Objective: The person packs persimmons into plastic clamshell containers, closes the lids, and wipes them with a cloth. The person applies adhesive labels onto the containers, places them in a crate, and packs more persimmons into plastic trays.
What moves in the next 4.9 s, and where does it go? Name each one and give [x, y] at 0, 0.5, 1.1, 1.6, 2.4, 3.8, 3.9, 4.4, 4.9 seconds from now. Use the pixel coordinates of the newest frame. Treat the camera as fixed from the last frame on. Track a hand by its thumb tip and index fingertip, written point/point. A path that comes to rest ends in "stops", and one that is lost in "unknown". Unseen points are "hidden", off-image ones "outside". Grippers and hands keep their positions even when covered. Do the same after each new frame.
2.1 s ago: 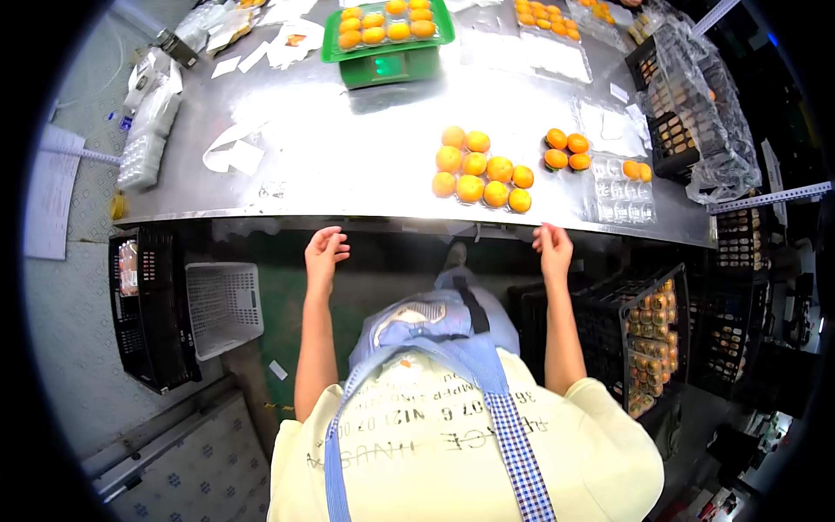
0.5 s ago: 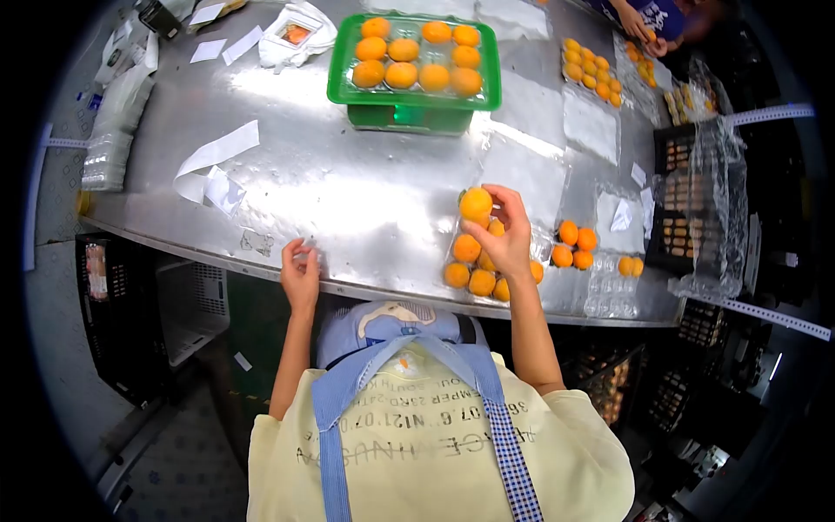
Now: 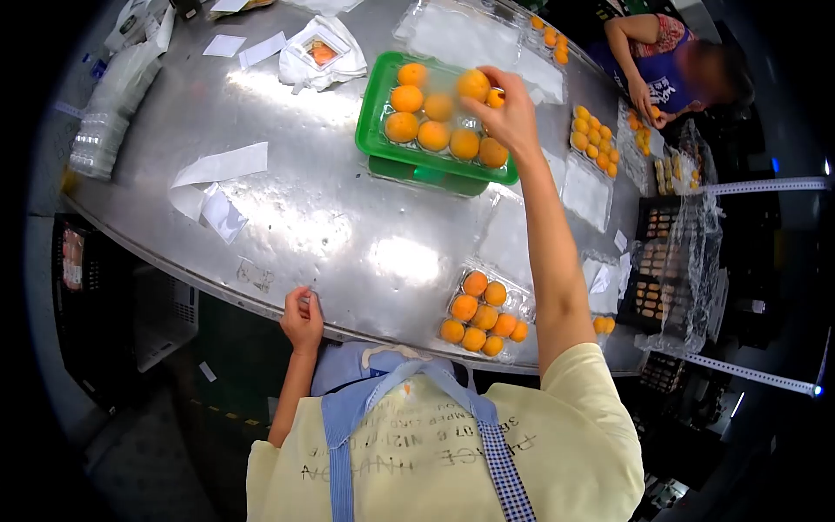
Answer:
orange persimmon: [474, 86] [441, 82] stops
orange persimmon: [493, 345] [493, 345] [493, 345] [493, 345] [493, 345] [475, 113] [469, 109] [464, 116] [467, 120]
left hand: [313, 295]/[304, 289] [311, 295]/[312, 293] [313, 294]/[314, 292] [317, 295]/[319, 292] [322, 296]/[321, 294] [316, 299]/[317, 297] stops
right hand: [466, 101]/[483, 72] [438, 91]/[445, 70] [479, 121]/[485, 100] [534, 305]/[534, 297] [497, 356]/[510, 346] [470, 126]/[490, 104] [466, 123]/[483, 100] [471, 118]/[486, 99] [532, 131]/[534, 123]

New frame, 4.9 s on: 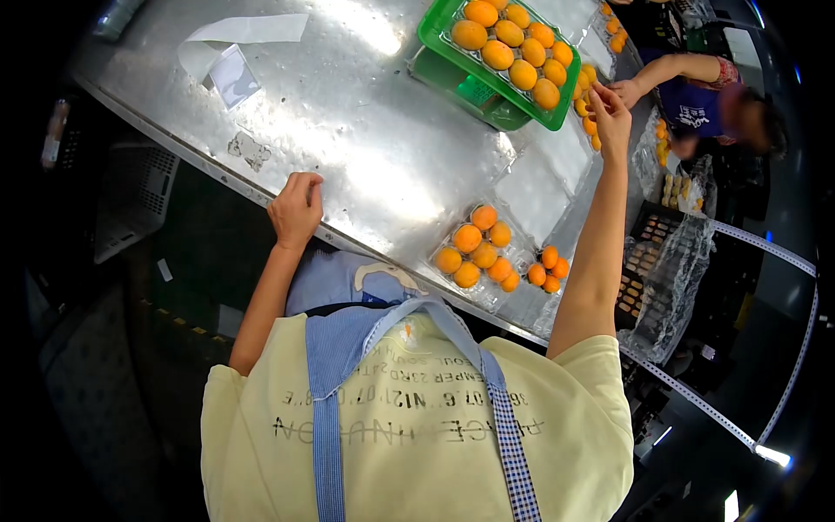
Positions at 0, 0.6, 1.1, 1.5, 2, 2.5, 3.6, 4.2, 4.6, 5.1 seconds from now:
clear plastic clamshell container: [519, 46] [519, 46] [518, 46] [529, 51] [324, 112] [297, 105] stops
orange persimmon: [561, 54] [561, 54] [561, 54] [561, 54] [561, 54] [561, 54] [340, 119] [303, 122] [299, 132] [299, 143]
left hand: [315, 184]/[317, 178] [436, 26]/[435, 17] [459, 16]/[450, 26] [444, 26]/[438, 37] [237, 148]/[242, 152] [228, 131]/[227, 139] [312, 131]/[313, 77] [254, 84]/[274, 105] [259, 106]/[274, 125] [264, 133]/[280, 141]
right hand: [591, 91]/[593, 85] [579, 57]/[582, 59] [574, 44]/[569, 52] [608, 46]/[600, 50] [416, 45]/[419, 50] [368, 55]/[375, 56] [347, 98]/[332, 107] [277, 112]/[301, 78] [252, 139]/[275, 87] [257, 159]/[279, 108]

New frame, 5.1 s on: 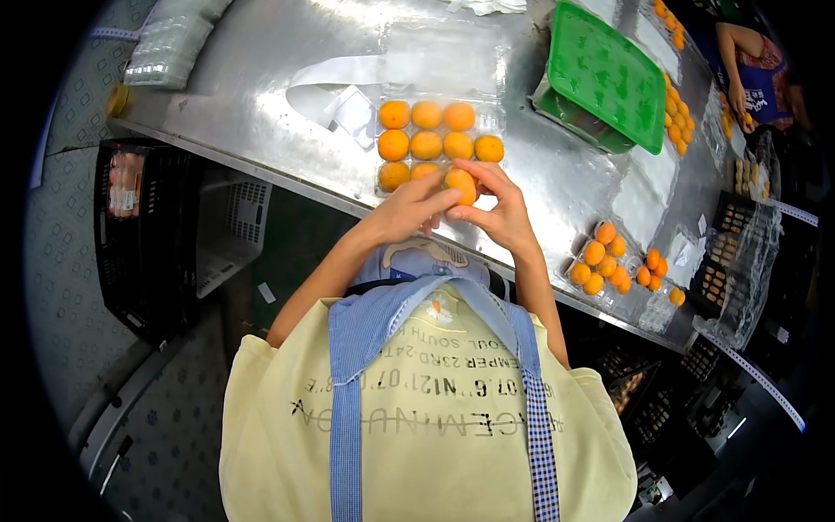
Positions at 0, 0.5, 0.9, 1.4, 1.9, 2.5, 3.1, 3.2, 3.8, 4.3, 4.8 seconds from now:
orange persimmon: [427, 115] [427, 115] [427, 115] [427, 115] [427, 115] [427, 115] [427, 115] [427, 115] [427, 115] [426, 115] [464, 117]
orange persimmon: [459, 187] [453, 177] [454, 172] [490, 136] [489, 119] [488, 116] stops
orange persimmon: [458, 116] [458, 116] [458, 116] [458, 116] [458, 116] [458, 116] [489, 113] [483, 111] [454, 116] [448, 114] [440, 112]
left hand: [456, 193]/[459, 194] [455, 203]/[453, 151] [450, 200]/[454, 155] [429, 165]/[422, 124] [366, 158]/[366, 144] [378, 162]/[378, 147] [378, 163]/[376, 149] [378, 163]/[376, 149] [379, 161]/[376, 148] [378, 161]/[376, 149] [375, 163]/[371, 156]
right hand: [449, 215]/[457, 166] [463, 195]/[481, 149] [451, 191]/[461, 160] [484, 145]/[502, 125] [488, 128]/[497, 104] [457, 126]/[461, 100] [506, 107]/[485, 110] [483, 106]/[481, 106] [443, 118]/[456, 96] [424, 124]/[428, 103] [467, 113]/[458, 103]

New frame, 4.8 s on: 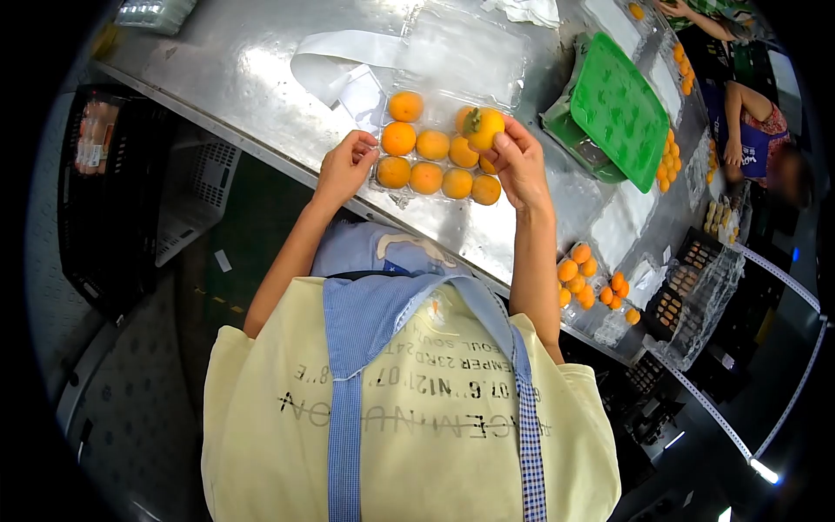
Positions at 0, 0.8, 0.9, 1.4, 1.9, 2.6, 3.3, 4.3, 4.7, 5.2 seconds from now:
orange persimmon: [484, 128] [453, 109] [443, 109] stops
orange persimmon: [406, 106] [406, 106] [406, 106] [406, 106] [423, 91] [444, 119] [430, 101] [406, 106] stops
right hand: [496, 130]/[484, 114] [449, 117]/[460, 96] [440, 121]/[449, 97] [420, 115]/[435, 98] [419, 88]/[420, 81] [433, 142]/[449, 92] [421, 114]/[433, 82] [481, 126]/[488, 114] [518, 191]/[519, 184] [512, 194]/[512, 185]

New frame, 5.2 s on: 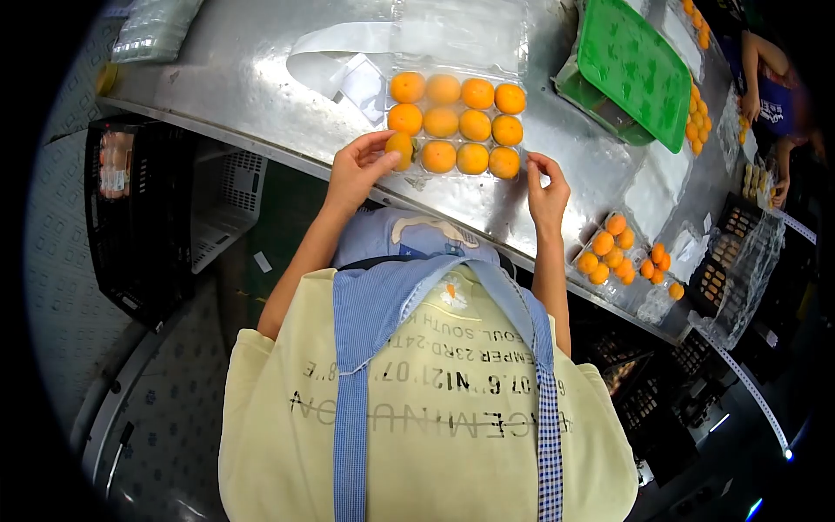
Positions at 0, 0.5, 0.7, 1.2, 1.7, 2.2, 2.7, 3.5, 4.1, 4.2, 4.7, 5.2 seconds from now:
orange persimmon: [508, 129] [508, 129] [508, 129] [508, 129] [507, 130] [507, 129] [479, 165] [463, 165] [463, 169] [477, 159] [509, 127] [507, 130]
left hand: [399, 157]/[394, 134] [412, 169]/[404, 144] stops
right hand: [532, 164]/[531, 155] [498, 178]/[518, 150] [503, 176]/[519, 154] [504, 179]/[519, 154] [502, 146]/[522, 123] [507, 144]/[519, 119] [487, 182]/[480, 147] [486, 154]/[466, 145] [458, 189]/[471, 143] [474, 177]/[488, 139] [498, 138]/[525, 123] [506, 141]/[525, 128]

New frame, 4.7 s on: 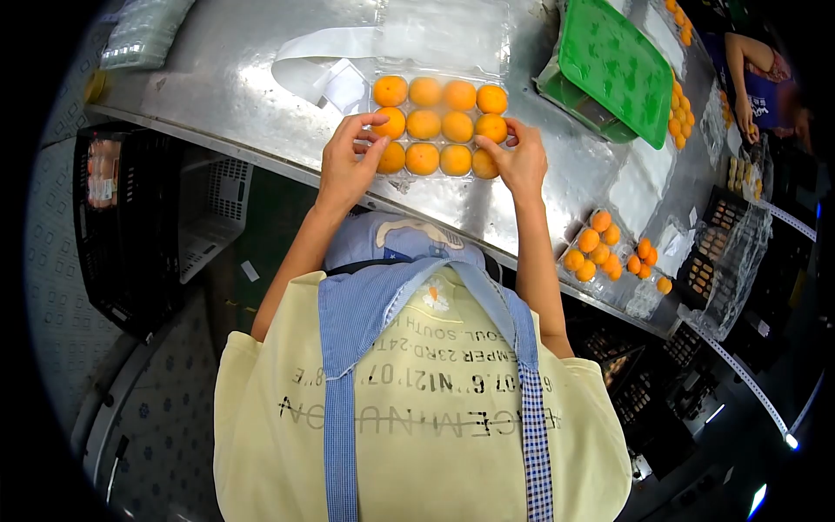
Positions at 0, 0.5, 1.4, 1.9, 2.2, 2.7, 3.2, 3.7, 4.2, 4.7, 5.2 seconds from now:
clear plastic clamshell container: [440, 125] [440, 125] [440, 125] [439, 125] [440, 123] [442, 128] [439, 127] [449, 95] [449, 95] [450, 97] [449, 108]
left hand: [385, 140]/[384, 120] [388, 139]/[388, 123] [386, 143]/[389, 128] [380, 46]/[367, 43] [382, 53]/[377, 40] [352, 132]/[384, 112] [387, 162]/[366, 136] [400, 132]/[395, 133] [402, 128]/[403, 133] [401, 128]/[404, 131] [412, 150]/[413, 151]
right hand: [481, 139]/[507, 124] [488, 142]/[507, 129] [497, 136]/[506, 131] [514, 150]/[515, 143] [522, 160]/[520, 153] [533, 152]/[519, 151] [495, 166]/[496, 164] [489, 151]/[496, 152] [490, 150]/[494, 152] [465, 152]/[453, 153] [479, 159]/[475, 159]

